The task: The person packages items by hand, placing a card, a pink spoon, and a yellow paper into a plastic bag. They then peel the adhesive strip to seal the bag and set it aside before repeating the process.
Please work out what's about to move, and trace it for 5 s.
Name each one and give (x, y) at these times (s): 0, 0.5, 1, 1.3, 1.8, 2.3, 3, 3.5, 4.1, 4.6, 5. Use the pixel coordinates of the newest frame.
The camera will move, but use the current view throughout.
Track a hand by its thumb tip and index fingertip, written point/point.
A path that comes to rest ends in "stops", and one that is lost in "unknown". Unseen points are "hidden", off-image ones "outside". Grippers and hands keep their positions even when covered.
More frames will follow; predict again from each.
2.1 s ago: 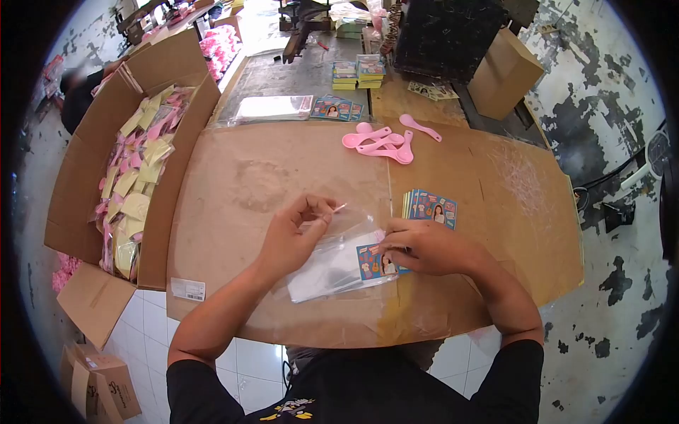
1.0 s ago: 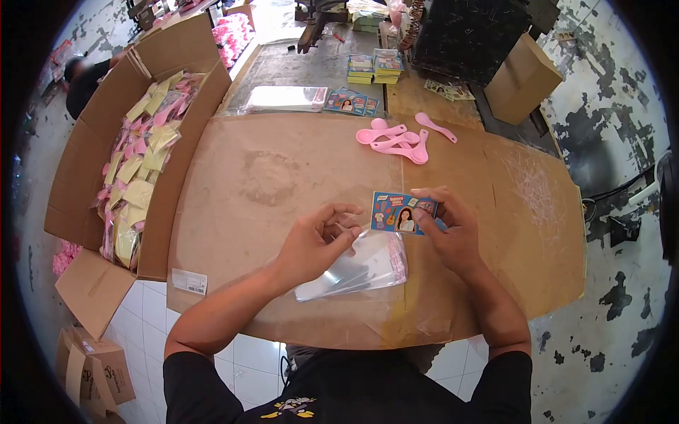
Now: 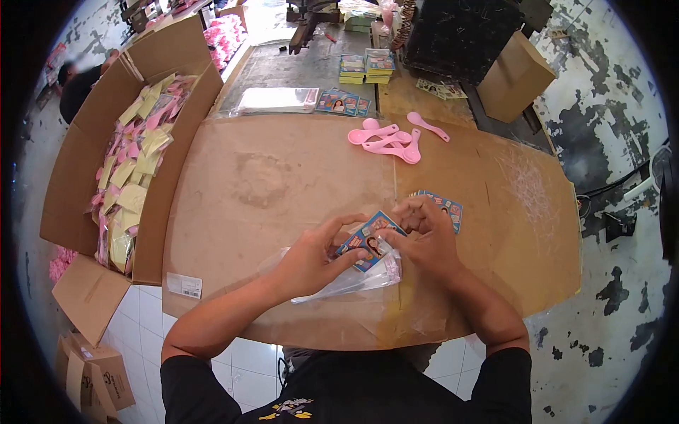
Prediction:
blue picture card with yellow back: (370, 241) (355, 252) (350, 245) (350, 259) (354, 279) (343, 294) (350, 280) (355, 270) (348, 276) (351, 288) (351, 288)
clear plastic bag: (355, 254) (349, 257) (343, 254) (344, 266) (351, 279) (343, 291) (361, 259) (354, 262) (348, 269) (350, 282) (351, 283)
pink plastic spoon: (426, 124) (426, 124) (393, 210) (387, 228) (336, 281) (322, 295) hidden hidden hidden (335, 310) (334, 316)
left hand: (362, 255)/(365, 219) (355, 253)/(361, 232) (352, 244)/(358, 226) (357, 252)/(363, 235) (362, 267)/(371, 250) (360, 276)/(372, 262) (356, 273)/(366, 224) (348, 253)/(360, 226) (348, 241)/(362, 228) (350, 256)/(357, 238) (352, 256)/(359, 247)
right hand: (383, 232)/(385, 211) (434, 138)/(430, 126) (423, 194)/(413, 198) (410, 215)/(406, 213) (374, 260)/(327, 232) (376, 275)/(357, 265) (390, 251)/(382, 244) (377, 243)/(353, 221) (365, 237)/(358, 224) (357, 240)/(355, 229) (364, 249)/(364, 239)

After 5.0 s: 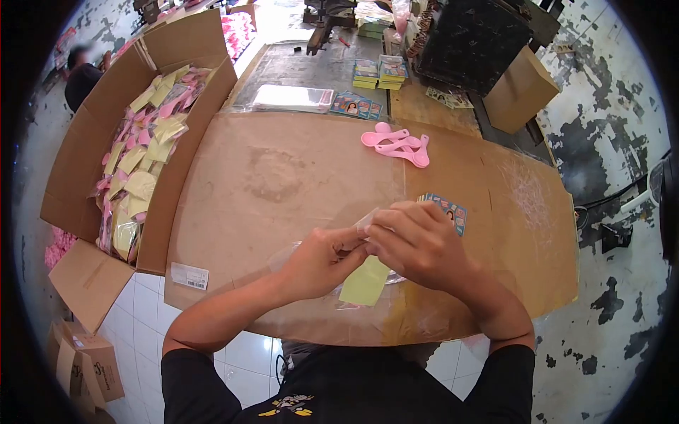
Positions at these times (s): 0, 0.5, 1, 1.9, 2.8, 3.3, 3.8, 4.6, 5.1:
blue picture card with yellow back: (365, 281) (364, 287) (370, 278) (368, 275) (375, 269) (378, 266) (383, 265) stops
clear plastic bag: (365, 276) (366, 280) (370, 272) (369, 269) (376, 263) (378, 259) (384, 258) stops
pink plastic spoon: (353, 305) (361, 306) (368, 306) (370, 300) (372, 296) (379, 293) (382, 291) stops
left hand: (366, 250)/(372, 242) (372, 257)/(383, 244) (368, 239)/(381, 219) (364, 239)/(370, 207) (368, 236)/(377, 224) (355, 220)/(368, 221) (361, 219)/(374, 210) (367, 238)/(377, 230) (364, 240)/(372, 232)
right hand: (381, 242)/(382, 233) (404, 221)/(411, 210) (546, 205)/(548, 186) (525, 202)/(508, 195) (395, 252)/(386, 235) (387, 259)/(380, 233) (390, 265)/(381, 243) (402, 242)/(396, 234) (403, 246)/(395, 238)

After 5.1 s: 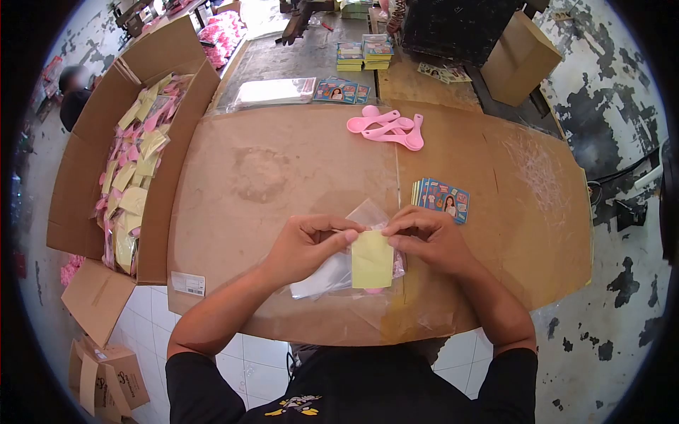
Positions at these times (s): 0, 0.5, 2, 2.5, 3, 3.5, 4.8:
blue picture card with yellow back: (453, 202) (453, 202) (453, 202) (453, 202) (450, 198) (450, 190) (415, 200)
clear plastic bag: hidden hidden hidden hidden hidden (358, 223) (346, 247)
stack of clear plastic bags: (337, 273) (337, 273) (337, 273) (337, 273) (365, 265) (372, 230) (344, 241)
left hand: (350, 237)/(360, 228) (348, 234)/(357, 220) (173, 119)/(170, 112) (170, 129)/(164, 122) (363, 288)/(377, 212) (375, 234)/(369, 172) (367, 219)/(370, 222)
right hand: (394, 242)/(384, 233) (386, 252)/(376, 219) (443, 213)/(441, 183) (444, 212)/(446, 181) (441, 203)/(446, 173) (443, 198)/(444, 171) (428, 210)/(428, 184)

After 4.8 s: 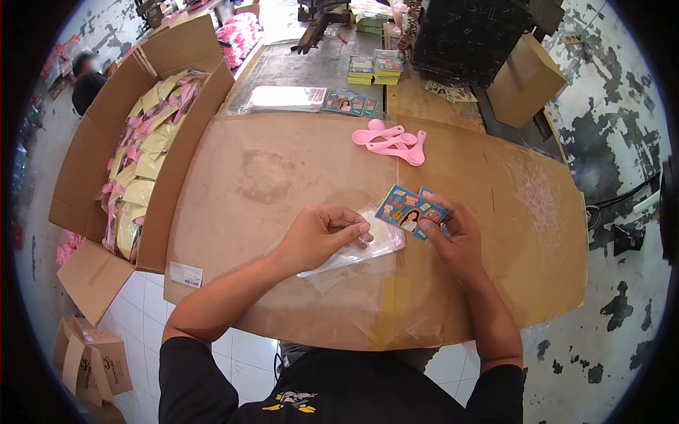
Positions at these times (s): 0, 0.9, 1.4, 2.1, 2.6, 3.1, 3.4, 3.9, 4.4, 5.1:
blue picture card with yellow back: (411, 212) (364, 256) (361, 249) (367, 254) (364, 251) (365, 277) (365, 270) (365, 257) (363, 259) (361, 276)
clear plastic bag: (342, 252) (358, 260) (355, 254) (358, 261) (361, 254) (359, 271) (371, 246) (364, 251) (363, 252) (362, 268)
pink plastic spoon: (394, 141) (394, 141) (386, 140) (392, 204) (357, 264) (354, 279) (354, 277) (354, 273) (352, 280) (342, 295)
left hand: (364, 227)/(367, 230) (370, 242)/(374, 241) (367, 234)/(374, 231) (369, 236)/(376, 231) (368, 234)/(376, 236) (368, 248)/(382, 242) (365, 255)/(382, 214) (361, 234)/(374, 230) (359, 228)/(373, 219) (367, 240)/(375, 224)
right hand: (423, 223)/(425, 198) (427, 158)/(421, 148) (397, 143)/(389, 132) (398, 197)/(410, 157) (397, 213)/(381, 204) (391, 260)/(385, 255) (417, 243)/(412, 232) (383, 229)/(378, 219) (387, 215)/(381, 204) (377, 220)/(378, 209)

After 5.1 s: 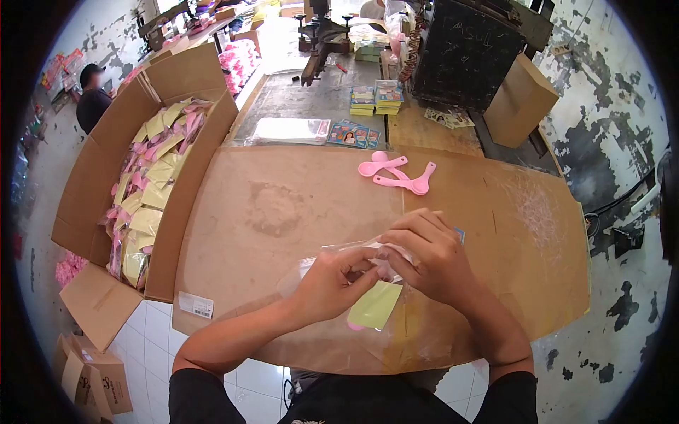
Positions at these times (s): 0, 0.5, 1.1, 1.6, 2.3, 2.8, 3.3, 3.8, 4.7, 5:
blue picture card with yellow back: (376, 304) (371, 308) (375, 292) (378, 290) (386, 282) (390, 280) (390, 283) (389, 274) hidden hidden
clear plastic bag: (377, 297) (371, 301) (376, 287) (378, 286) (385, 279) (390, 281) (389, 283) (389, 276) hidden hidden
pink plastic spoon: (358, 323) (352, 329) (365, 319) (370, 318) (374, 310) (380, 307) (379, 309) (380, 301) hidden hidden
blue picture card with yellow back: (447, 237) (447, 237) (447, 237) (447, 237) (447, 237) (447, 237) (447, 237) (447, 237) (445, 233) (421, 246)
left hand: (380, 270)/(387, 255) (379, 272)/(380, 257) (372, 253)/(379, 247) (373, 257)/(380, 241) (375, 257)/(381, 248) (373, 260)/(382, 251) (371, 261)/(381, 255) (374, 255)/(382, 244) (371, 256)/(371, 241) (368, 249)/(366, 237)
right hand: (389, 252)/(390, 241) (386, 261)/(390, 254) (565, 231)/(561, 228) (458, 247)/(458, 223) (400, 262)/(394, 255) (410, 260)/(402, 254) (413, 264)/(404, 258) (405, 273)/(394, 243) (457, 233)/(457, 223) (434, 246)/(433, 234)

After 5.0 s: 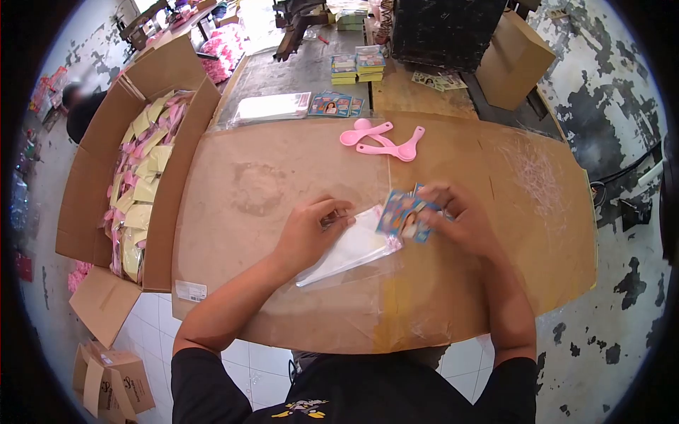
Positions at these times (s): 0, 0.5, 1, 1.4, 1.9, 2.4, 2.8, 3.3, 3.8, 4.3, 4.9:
blue picture card with yellow back: (406, 216) (391, 212) (379, 239) (350, 263) (339, 250) (344, 248) (343, 263) (350, 280) (348, 277) (345, 273) (354, 282)
clear plastic bag: (345, 242) (333, 242) (342, 257) (347, 265) (337, 254) (344, 252) (342, 265) (350, 276) (352, 241) (350, 261) (358, 273)
pink plastic spoon: (411, 145) (411, 145) (411, 145) (411, 145) (413, 139) (379, 231) (379, 232) (344, 281) (362, 247) (345, 294) (340, 303)
left hand: (350, 223)/(347, 210) (345, 216)/(345, 196) (360, 240)/(361, 212) (361, 248)/(367, 220) (349, 229)/(358, 212) (355, 238)/(363, 221) (358, 246)/(369, 230) (360, 266)/(374, 252) (353, 258)/(358, 206) (341, 236)/(353, 217) (353, 256)/(363, 232)
right hand: (420, 216)/(419, 204) (410, 216)/(405, 199) (400, 231)/(388, 216) (385, 237)/(376, 221) (424, 144)/(420, 135) (391, 231)/(382, 222) (389, 226)/(387, 222) (372, 241)/(332, 222) (373, 226)/(362, 222) (369, 218)/(362, 200) (380, 205)/(384, 198)

